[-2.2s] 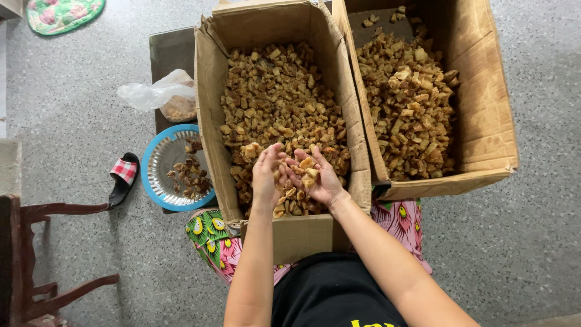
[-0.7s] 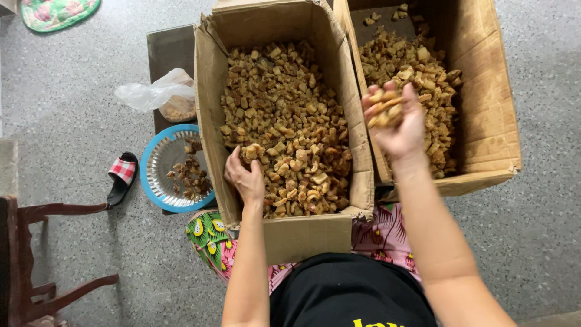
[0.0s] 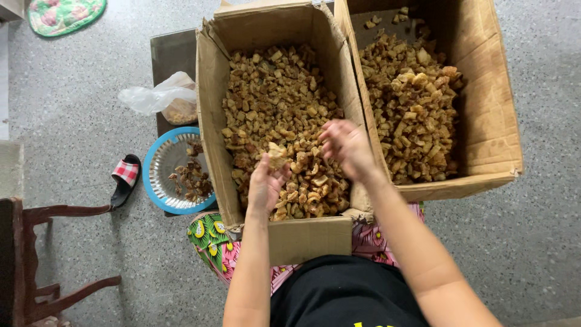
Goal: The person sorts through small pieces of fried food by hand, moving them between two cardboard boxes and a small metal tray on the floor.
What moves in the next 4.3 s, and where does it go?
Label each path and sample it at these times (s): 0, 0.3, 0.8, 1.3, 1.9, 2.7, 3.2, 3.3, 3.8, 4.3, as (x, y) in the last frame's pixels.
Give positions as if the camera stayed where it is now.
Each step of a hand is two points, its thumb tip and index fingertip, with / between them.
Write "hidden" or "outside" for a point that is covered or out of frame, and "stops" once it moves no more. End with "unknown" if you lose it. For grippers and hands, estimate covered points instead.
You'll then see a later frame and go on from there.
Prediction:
clump of fried food pieces: (276, 156) (296, 163) (296, 170) (292, 168) (298, 169) (298, 167) (292, 169) (290, 169) (300, 164) (297, 169)
left hand: (267, 157)/(279, 155) (299, 170)/(292, 155) (300, 172)/(294, 159) (271, 159)/(283, 155) (288, 162)/(295, 160) (283, 162)/(296, 161) (281, 162)/(288, 167) (278, 163)/(288, 161) (292, 166)/(292, 160) (296, 166)/(293, 164)
right hand: (331, 127)/(326, 129) (305, 161)/(299, 157) (302, 167)/(297, 166) (312, 160)/(301, 158) (309, 165)/(302, 160) (317, 159)/(308, 160) (301, 173)/(294, 166) (298, 173)/(295, 167) (307, 164)/(298, 165) (303, 170)/(300, 166)

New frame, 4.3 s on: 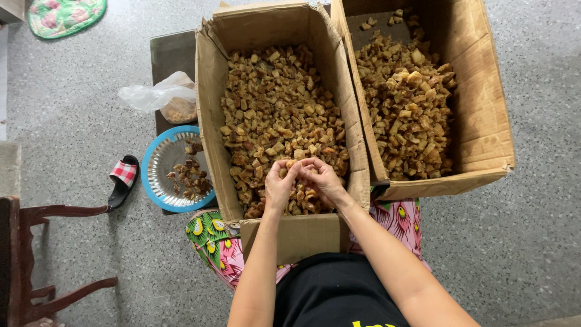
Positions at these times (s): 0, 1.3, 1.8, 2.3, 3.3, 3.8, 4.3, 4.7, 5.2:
clump of fried food pieces: (298, 167) (300, 169) (293, 168) (309, 172) (358, 145) hidden hidden hidden hidden
clump of fried food pieces: hidden hidden hidden hidden hidden (239, 135) (285, 158) (293, 161) (293, 164)
left hand: (297, 164)/(294, 163) (285, 164)/(283, 152) (281, 163)/(286, 159) (294, 166)/(296, 159) (243, 168)/(234, 153) (246, 141)/(237, 125) (263, 155)/(272, 150) (273, 156)/(278, 154) (266, 155)/(281, 157)
right hand: (304, 169)/(300, 164) (313, 158)/(303, 163) (302, 170)/(297, 167) (318, 156)/(304, 160) (376, 123)/(361, 126) (418, 116)/(431, 105) (306, 153)/(300, 149) (309, 159)/(304, 153) (317, 157)/(305, 151)

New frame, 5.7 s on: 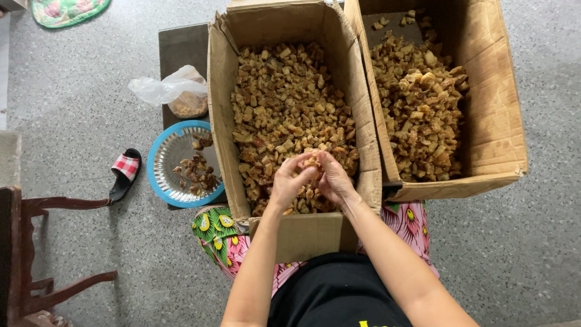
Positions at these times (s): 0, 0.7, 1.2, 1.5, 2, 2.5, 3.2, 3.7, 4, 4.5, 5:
left hand: (309, 169)/(308, 157) (309, 167)/(303, 154) (296, 156)/(296, 152) (308, 164)/(302, 158) (316, 173)/(317, 155) (312, 167)/(306, 154) (301, 169)/(297, 161) (299, 167)/(299, 156) (307, 173)/(299, 154) (299, 168)/(302, 163) (315, 172)/(312, 152)
right hand: (324, 153)/(311, 153) (309, 174)/(309, 147) (314, 164)/(308, 152) (316, 162)/(308, 152) (332, 151)/(316, 150) (323, 154)/(306, 160) (310, 165)/(306, 164) (316, 161)/(307, 160) (321, 160)/(311, 160) (317, 166)/(307, 160) (324, 156)/(310, 154)

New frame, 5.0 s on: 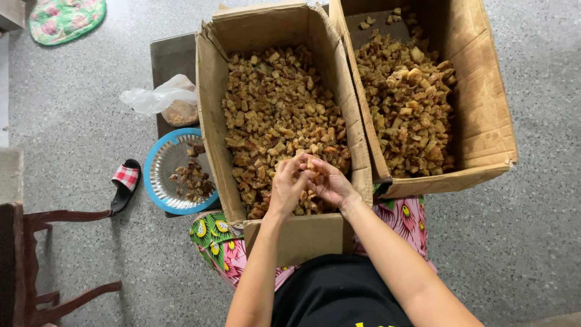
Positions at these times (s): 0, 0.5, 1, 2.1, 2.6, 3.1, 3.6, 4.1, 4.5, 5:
clump of fried food pieces: (309, 170) (303, 177) hidden (305, 177) (305, 174) (325, 168) (424, 119) hidden hidden hidden
left hand: (310, 172)/(305, 153) (293, 166)/(291, 159) (286, 164)/(285, 159) (300, 172)/(296, 164) (291, 168)/(293, 160) (270, 155)/(275, 155) (290, 170)/(291, 161) (266, 159)/(264, 150) (267, 159)/(265, 152) (277, 159)/(277, 153)
right hand: (318, 157)/(304, 155) (306, 169)/(301, 168) (345, 140)/(340, 138) (306, 165)/(299, 167) (311, 162)/(297, 159) (334, 143)/(319, 152) (416, 106)/(426, 97) (298, 165)/(295, 150) (295, 158)/(300, 156) (322, 150)/(304, 144)

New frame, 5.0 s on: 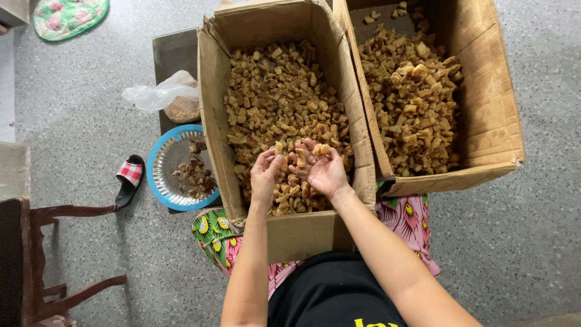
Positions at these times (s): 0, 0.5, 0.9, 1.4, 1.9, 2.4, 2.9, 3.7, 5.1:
handful of fried food pieces: (310, 154) (308, 160) (299, 165) (289, 166) (291, 164) (291, 162) (289, 163) (312, 163) (306, 165)
left hand: (280, 156)/(280, 150) (302, 163)/(301, 147) (264, 155)/(275, 148) (273, 157)/(274, 153) (267, 155)/(281, 158) (277, 157)/(286, 161) (288, 163)/(290, 157) (305, 176)/(307, 155) (302, 173)/(297, 160)
right hand: (325, 147)/(307, 141) (321, 146)/(303, 141) (314, 153)/(310, 145) (301, 157)/(292, 157) (304, 161)/(293, 158) (296, 163)/(292, 162) (295, 164)/(289, 161) (325, 146)/(303, 145) (312, 150)/(298, 151)

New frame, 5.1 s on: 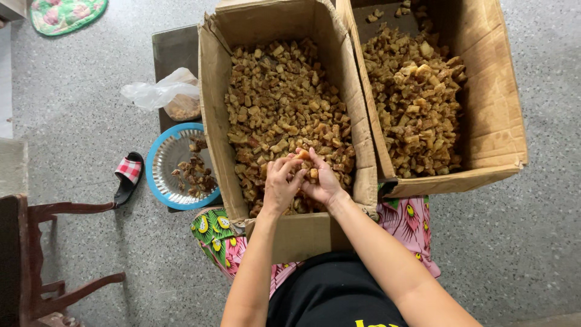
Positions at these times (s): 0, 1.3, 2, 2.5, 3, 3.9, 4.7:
handful of fried food pieces: (307, 163) (432, 137) hidden hidden hidden hidden hidden
left hand: (303, 171)/(298, 158) (267, 141)/(244, 130) (277, 155)/(276, 142) (290, 162)/(290, 148) (302, 171)/(297, 155) (302, 166)/(294, 154) (280, 154)/(290, 162)
right hand: (313, 148)/(298, 150) (440, 118)/(439, 113) (317, 147)/(314, 140) (314, 153)/(302, 148) (325, 147)/(303, 147) (315, 153)/(310, 145) (304, 159)/(297, 154)

